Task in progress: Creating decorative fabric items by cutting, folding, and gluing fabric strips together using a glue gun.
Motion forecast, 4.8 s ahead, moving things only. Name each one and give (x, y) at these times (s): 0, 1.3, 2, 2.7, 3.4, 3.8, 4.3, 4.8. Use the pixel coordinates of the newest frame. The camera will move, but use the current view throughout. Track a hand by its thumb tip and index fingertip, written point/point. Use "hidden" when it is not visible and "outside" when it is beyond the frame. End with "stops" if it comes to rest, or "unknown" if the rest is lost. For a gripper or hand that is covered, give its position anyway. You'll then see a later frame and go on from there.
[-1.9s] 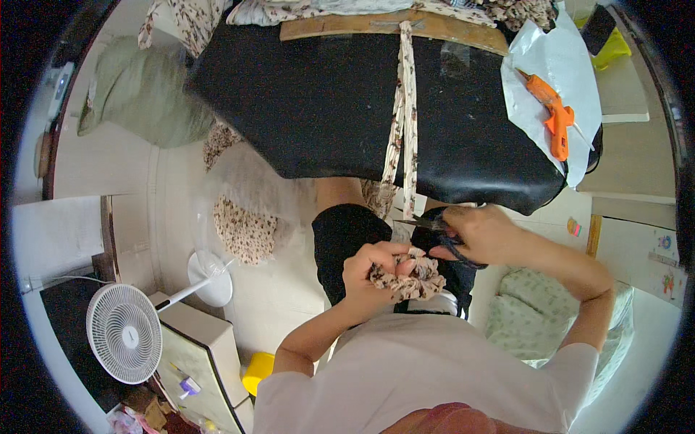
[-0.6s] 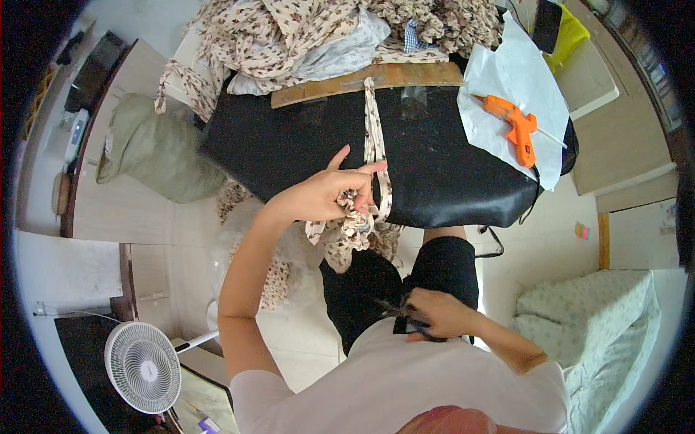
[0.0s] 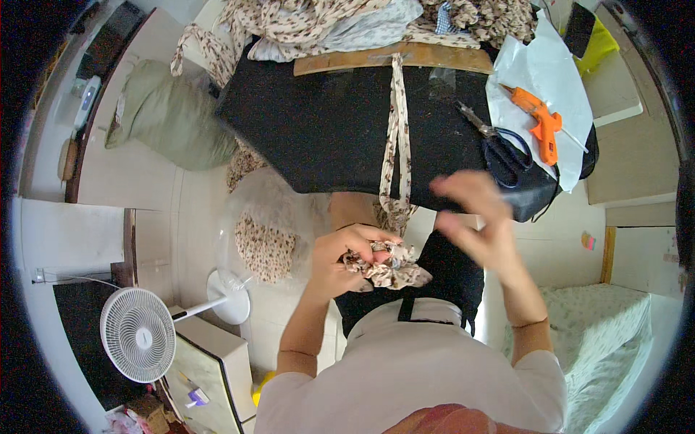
floral scrunchie with bow: (389, 266) (412, 274) (392, 274) (363, 281) (263, 244) (256, 239) (258, 238) hidden
ruffled floral scrunchie: hidden hidden hidden hidden hidden hidden (495, 14) (454, 62)
left hand: (389, 259)/(369, 261) (397, 264)/(394, 265) (387, 267)/(381, 250) (358, 305)/(356, 280) (258, 235)/(258, 231) (270, 199)/(266, 192) (269, 243)/(259, 236) (276, 257)/(279, 253)
right hand: (441, 220)/(444, 184) (407, 251)/(390, 246) (400, 268)/(409, 260) (364, 280)/(363, 274) (430, 267)/(429, 263) (506, 199)/(500, 194) (494, 23)/(491, 10) (481, 65)/(483, 60)

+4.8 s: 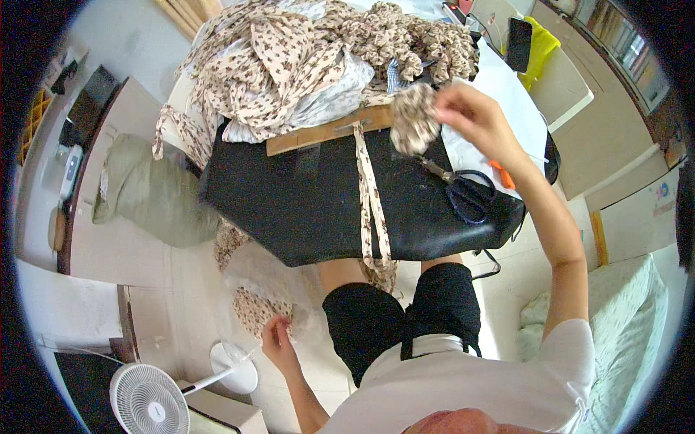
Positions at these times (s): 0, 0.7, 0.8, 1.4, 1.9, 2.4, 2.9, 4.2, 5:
ruffled floral scrunchie: (414, 119) (416, 259) (410, 259) (437, 285) (432, 271) (429, 267) (427, 287) (429, 290) (440, 258)
left hand: (278, 322)/(280, 318) (409, 248)/(398, 254) (398, 247)/(385, 258) (427, 286)/(428, 272) (399, 267)/(398, 270) (376, 260)/(383, 271) (436, 292)/(428, 264) (412, 278)/(402, 279) (258, 73)/(248, 71)
right hand: (438, 117)/(439, 112) (453, 240)/(445, 229) (444, 245)/(435, 229) (438, 270)/(437, 254) (450, 253)/(448, 245) (484, 230)/(471, 228) (442, 270)/(444, 249) (438, 288)/(441, 277) (444, 252)/(448, 245)

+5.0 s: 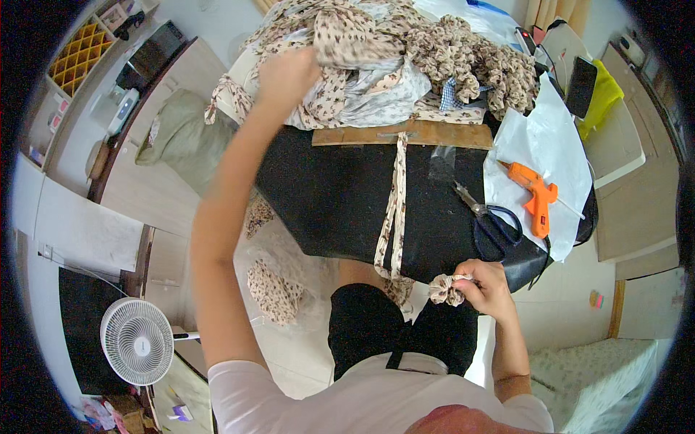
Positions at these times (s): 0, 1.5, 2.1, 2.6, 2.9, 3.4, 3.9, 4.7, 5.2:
ruffled floral scrunchie: (447, 289) (411, 328) (346, 347) (382, 347) (404, 350) (437, 339) (430, 336) (428, 333) (415, 359)
pleated floral fabric piece: (353, 38) (289, 307) (292, 280) (347, 323) (408, 324) (361, 304) (176, 206) (169, 186) (205, 234)
left hand: (315, 67)/(306, 63) (246, 297)/(243, 285) (272, 305)/(282, 286) (288, 311)/(293, 307) (392, 334)/(399, 321) (311, 303)/(316, 291) (124, 165)/(123, 162) (100, 150)/(111, 138) (182, 221)/(172, 209)
right hand: (453, 284)/(459, 278) (418, 323)/(420, 315) (357, 339)/(359, 333) (391, 350)/(391, 338) (416, 353)/(419, 342) (444, 333)/(448, 325) (432, 329)/(437, 323) (430, 324)/(432, 320) (426, 353)/(429, 341)

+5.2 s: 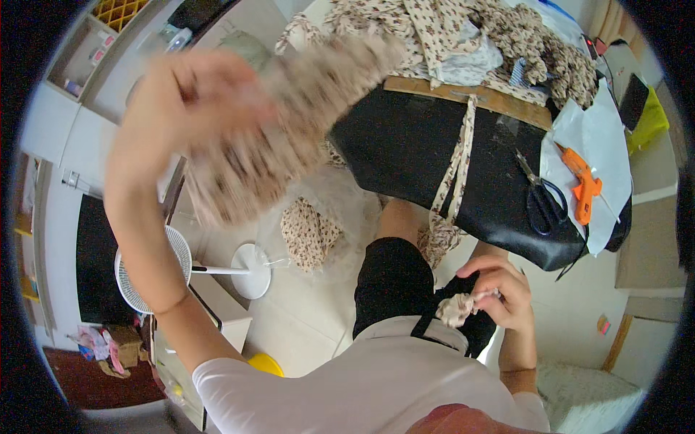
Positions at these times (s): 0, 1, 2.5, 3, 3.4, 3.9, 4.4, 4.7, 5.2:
ruffled floral scrunchie: (458, 308) (455, 311) (454, 298) (446, 308) (445, 257) (443, 252) (445, 260) (444, 277) (444, 271)
pleated floral fabric piece: (280, 125) (460, 277) (460, 276) (452, 289) (443, 248) (442, 244) (444, 251) (449, 257) (423, 259)
left hand: (260, 104)/(246, 97) (438, 276)/(446, 259) (451, 293)/(453, 277) (440, 308)/(447, 297) (440, 253)/(436, 238) (444, 249)/(433, 237) (442, 259)/(428, 248) (446, 259)/(430, 246) (458, 239)/(443, 231)
right hand: (471, 303)/(475, 292) (469, 314)/(472, 303) (458, 289)/(467, 283) (451, 312)/(451, 283) (452, 256)/(463, 247) (455, 252)/(465, 242) (453, 256)/(464, 247) (457, 279)/(471, 249) (465, 267)/(465, 252)

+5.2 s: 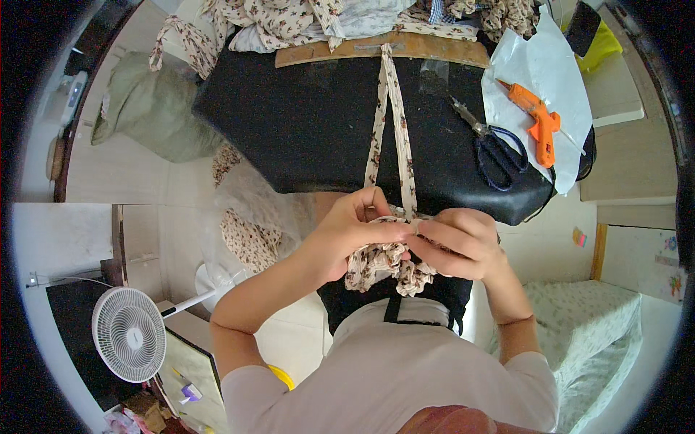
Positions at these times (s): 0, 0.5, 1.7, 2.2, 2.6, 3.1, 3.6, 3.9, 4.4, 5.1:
dark-handled scissors: (489, 140) (489, 140) (489, 140) (489, 140) (489, 140) (489, 140) (489, 140) (489, 140) (494, 144) (452, 234)
ruffled floral scrunchie: (400, 268) (422, 248) (404, 241) (394, 255) (392, 264) (406, 266) (395, 263) (399, 250) (400, 262) (396, 273)
pleated floral fabric piece: (371, 260) (399, 224) (404, 263) (374, 289) (375, 287) (381, 280) (406, 283) (376, 276) (371, 286) hidden
left hand: (407, 229)/(386, 221) (409, 245)/(418, 218) (400, 250)/(389, 244) (396, 241)/(389, 232) (380, 255)/(383, 243) (392, 262)/(390, 255) (393, 247)/(376, 247) (380, 240)/(381, 230) (392, 249)/(382, 241) (377, 265)/(379, 257)
right hand: (423, 252)/(419, 241) (427, 235)/(424, 216) (412, 252)/(412, 240) (418, 266)/(414, 252) (418, 260)/(412, 244) (414, 263)/(415, 243) (416, 282)/(416, 275) (455, 261)/(453, 250) (515, 167)/(516, 144) (466, 280)/(483, 246)

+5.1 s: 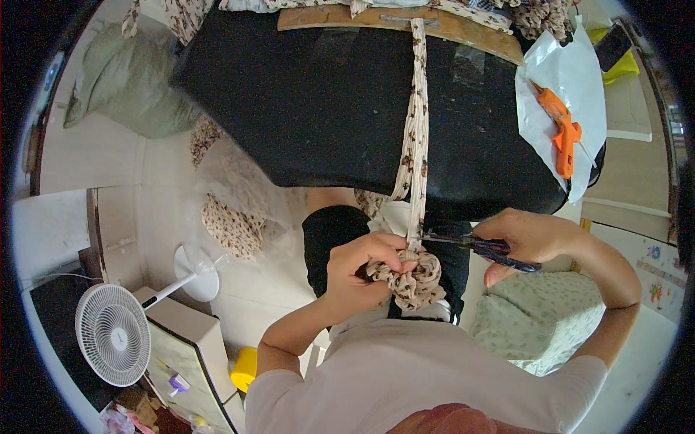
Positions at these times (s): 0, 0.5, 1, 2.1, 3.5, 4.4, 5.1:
dark-handled scissors: (476, 243) (464, 240) (443, 244) (522, 169) (539, 144) stops
ruffled floral scrunchie: (412, 280) (409, 281) (412, 294) (371, 217) (406, 280) (394, 263) (388, 272)
pleated floral fabric piece: hidden hidden hidden hidden (380, 310) (375, 296) (366, 308)
long floral fabric strip: (417, 128) (420, 128) (416, 119) (408, 113) (421, 123) stops
left hand: (389, 269)/(395, 264) (385, 273)/(393, 265) (398, 288)/(401, 282) (351, 196)/(370, 211) (402, 266)/(391, 252) (400, 257)/(393, 247) (377, 283)/(373, 256)
right hand: (485, 291)/(497, 252) (466, 275)/(489, 246) (439, 268)/(459, 246) (516, 184)/(536, 174) (427, 283)/(424, 266) (409, 254)/(410, 239) (411, 265)/(406, 252)

